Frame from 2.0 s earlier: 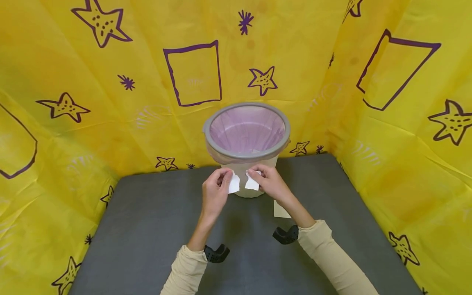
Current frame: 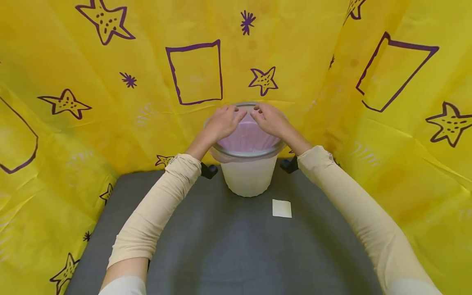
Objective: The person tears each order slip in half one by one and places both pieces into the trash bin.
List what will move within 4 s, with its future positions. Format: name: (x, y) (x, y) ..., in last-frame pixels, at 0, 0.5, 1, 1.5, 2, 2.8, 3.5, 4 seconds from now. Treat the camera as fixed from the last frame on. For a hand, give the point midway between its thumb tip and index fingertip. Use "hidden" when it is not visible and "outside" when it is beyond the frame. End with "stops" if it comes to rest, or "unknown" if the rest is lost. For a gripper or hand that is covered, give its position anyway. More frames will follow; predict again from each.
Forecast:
left hand: (239, 109) (229, 112) (171, 117) (153, 150) (191, 197) (229, 207) (265, 204) (278, 204)
right hand: (250, 110) (257, 112) (303, 105) (329, 129) (305, 182) (277, 194) (286, 197) (283, 203)

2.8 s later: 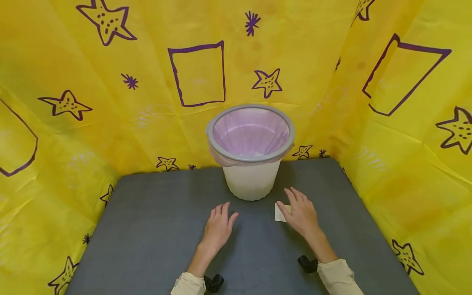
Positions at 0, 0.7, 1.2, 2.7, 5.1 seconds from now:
square white order slip: (282, 213) (282, 213) (286, 215) (250, 214) (250, 134)
left hand: (231, 211) (268, 208) (281, 208) (248, 210) unknown
right hand: (280, 198) (289, 201) (286, 207) (249, 210) (262, 115)

